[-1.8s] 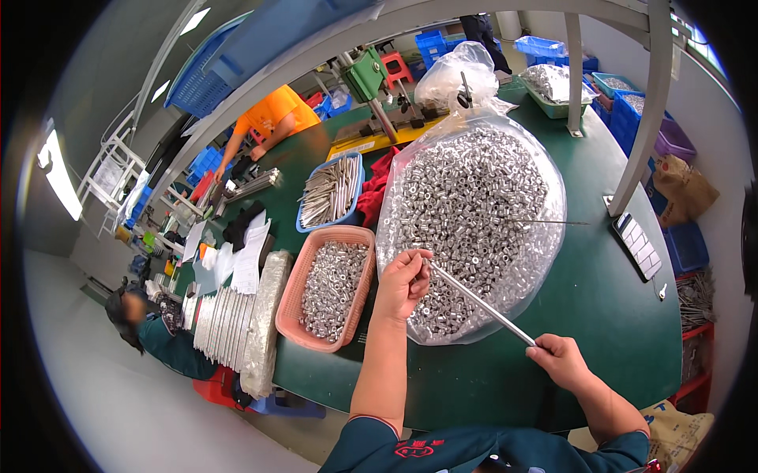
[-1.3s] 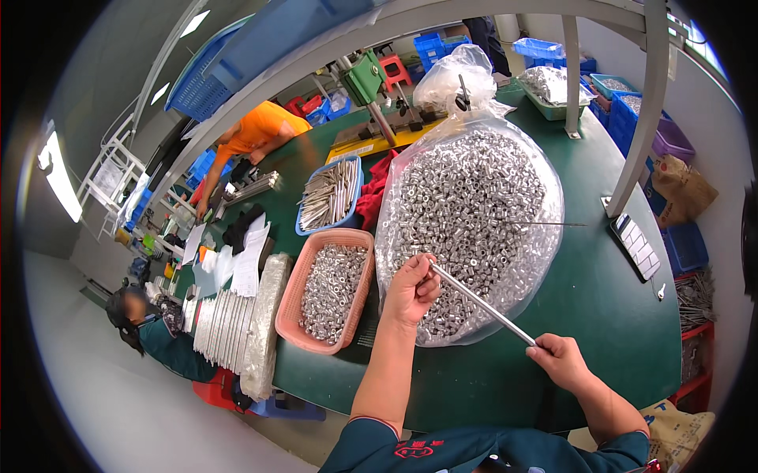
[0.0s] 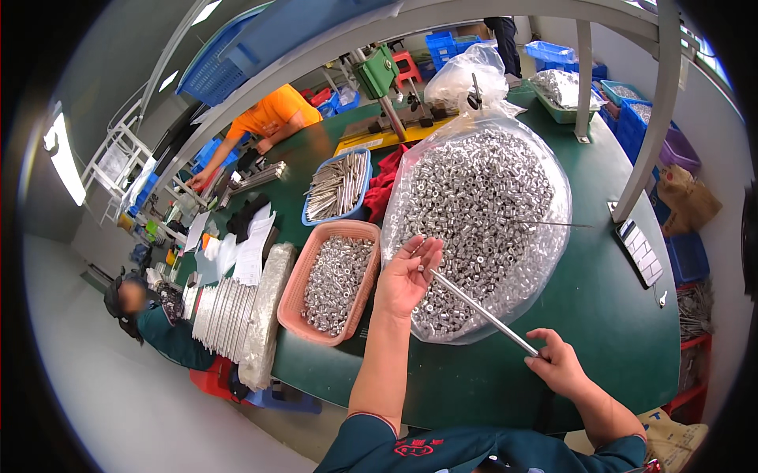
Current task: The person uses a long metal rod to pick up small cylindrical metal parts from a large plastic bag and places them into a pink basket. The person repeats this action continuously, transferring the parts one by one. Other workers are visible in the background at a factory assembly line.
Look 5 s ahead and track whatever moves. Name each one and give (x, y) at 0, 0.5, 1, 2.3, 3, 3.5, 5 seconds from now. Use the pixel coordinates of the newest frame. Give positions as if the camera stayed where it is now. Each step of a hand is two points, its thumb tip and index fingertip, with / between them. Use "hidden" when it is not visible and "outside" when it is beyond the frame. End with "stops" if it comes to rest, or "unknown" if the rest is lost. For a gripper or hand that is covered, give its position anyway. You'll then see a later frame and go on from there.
long thin metal rod: (484, 312) (487, 314) (493, 304) (390, 321) (515, 278) (522, 285) (499, 310)
stack of small metal rings: (482, 310) (485, 312) (490, 300) (369, 320) hidden hidden hidden
left hand: (417, 258)/(420, 239) (432, 264)/(435, 240) (436, 255)/(459, 250) (365, 320)/(359, 313) (335, 306)/(335, 303) (457, 319)/(457, 290) (430, 254)/(445, 256)
right hand: (531, 361)/(535, 337) (536, 359)/(539, 334) (535, 357)/(539, 332) (423, 335)/(407, 302) (543, 342)/(549, 348) (545, 350)/(548, 359) (531, 362)/(536, 366)

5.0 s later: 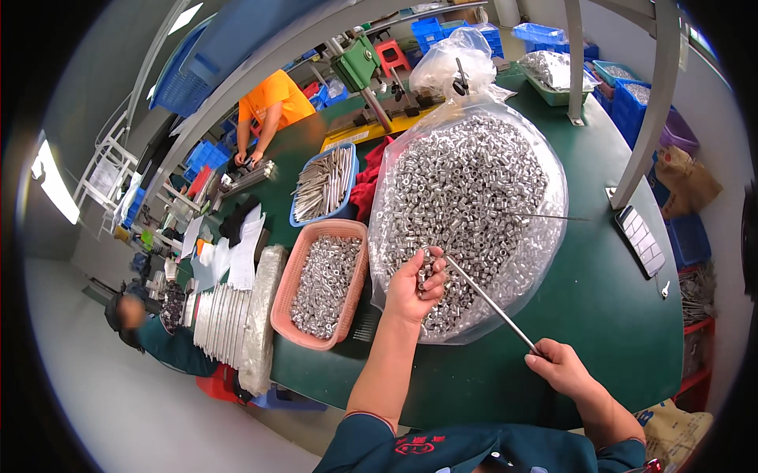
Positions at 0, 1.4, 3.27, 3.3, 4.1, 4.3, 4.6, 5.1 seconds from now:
handful of small cylindrical metal parts: (424, 274) (422, 282) (418, 298) (419, 299) (424, 289) (424, 291) (436, 296) (416, 280)
left hand: (419, 251)/(435, 253) (425, 263)/(440, 265) (436, 275)/(447, 282) (438, 278)/(449, 284) (425, 254)/(454, 279) (433, 260)/(457, 279) (449, 266)/(467, 277) (420, 255)/(436, 257)
right hand: (529, 359)/(534, 363) (528, 357)/(530, 365) (546, 350)/(553, 349) (552, 343)/(559, 340) (542, 346)/(548, 342) stops

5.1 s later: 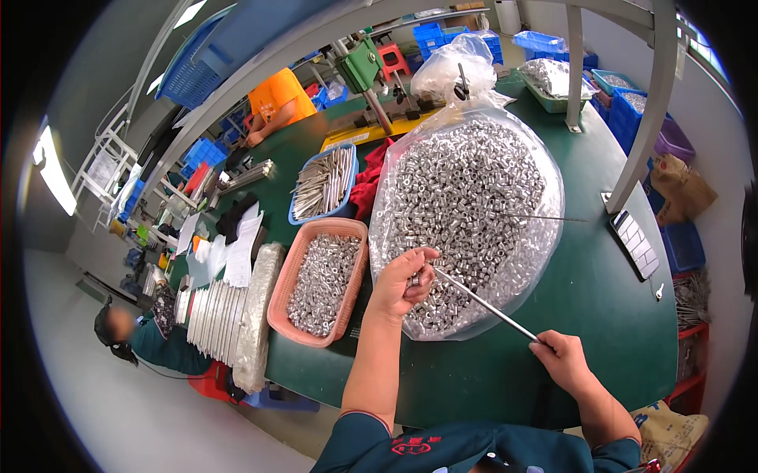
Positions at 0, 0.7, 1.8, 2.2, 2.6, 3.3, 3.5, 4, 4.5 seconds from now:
long thin metal rod: (488, 306) (490, 306) (489, 296) (489, 301) (488, 302) (488, 304) (492, 302) (505, 290) (498, 300)
handful of small cylindrical metal parts: (415, 279) (426, 286) (406, 265) (416, 276) (423, 282) (418, 282) (423, 286) (430, 277) (426, 284)
left hand: (419, 254)/(434, 257) (433, 256)/(448, 266) (391, 248)/(407, 245) (417, 250)/(435, 251) (427, 254)/(443, 252) (428, 256)/(438, 262) (434, 256)/(445, 264) (428, 247)/(455, 255) (434, 260)/(455, 267)

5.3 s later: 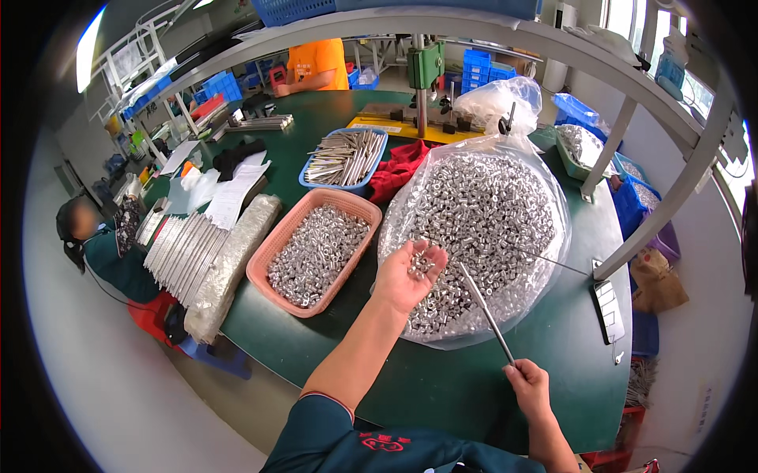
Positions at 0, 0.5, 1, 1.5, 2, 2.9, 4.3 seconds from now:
long thin metal rod: (489, 315) (484, 318) (482, 320) (487, 316) (479, 322) (482, 318) (474, 329)
handful of small cylindrical metal parts: (419, 265) (431, 279) (438, 286) (430, 284) (430, 276) (441, 288) (424, 298)
left hand: (413, 245)/(429, 247) (437, 254)/(451, 252) (447, 259)/(461, 263) (443, 265)/(456, 257) (437, 262)/(456, 253) (447, 262)/(466, 265) (450, 270)/(466, 280)

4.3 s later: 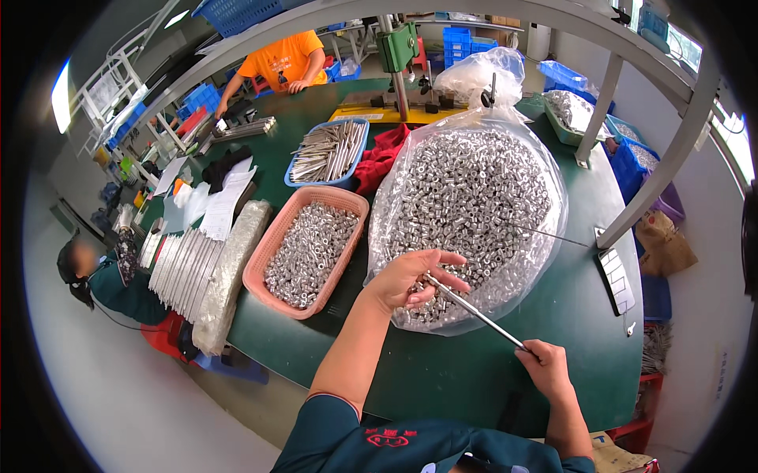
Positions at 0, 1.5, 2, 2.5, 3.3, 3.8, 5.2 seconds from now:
handful of small cylindrical metal parts: (418, 286) (432, 271) (423, 277) stops
left hand: (441, 255)/(460, 264) (432, 245)/(458, 250) (433, 242)/(459, 247) (432, 242)/(458, 244) (433, 242)/(461, 244) (439, 248)/(458, 259) (433, 241)/(459, 245)

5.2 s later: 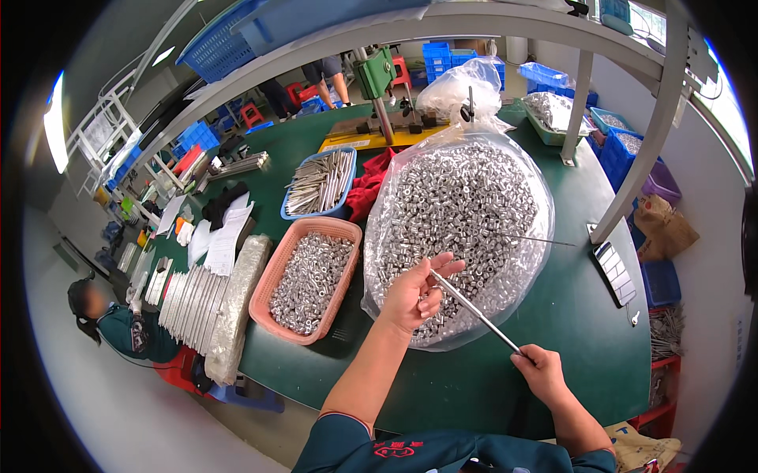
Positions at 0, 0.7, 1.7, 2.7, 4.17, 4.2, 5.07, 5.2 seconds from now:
long thin metal rod: (477, 313) (480, 316) (474, 314) (466, 320) (470, 311) (469, 312) (462, 308) (466, 306)
handful of small cylindrical metal parts: (425, 294) (431, 298) (411, 269) (419, 283) stops
left hand: (426, 259)/(451, 260) (427, 261)/(447, 265) (412, 255)/(412, 234) (426, 267)/(424, 246) (412, 253)/(429, 246) (412, 253)/(428, 245) (404, 253)/(425, 247) (398, 251)/(423, 246)
right hand: (515, 359)/(519, 355) (515, 357)/(520, 355) (511, 365)/(505, 372) (506, 368)/(500, 374) (507, 354)/(502, 362) (507, 355)/(502, 363) (499, 354)/(493, 363) (500, 354)/(495, 362)

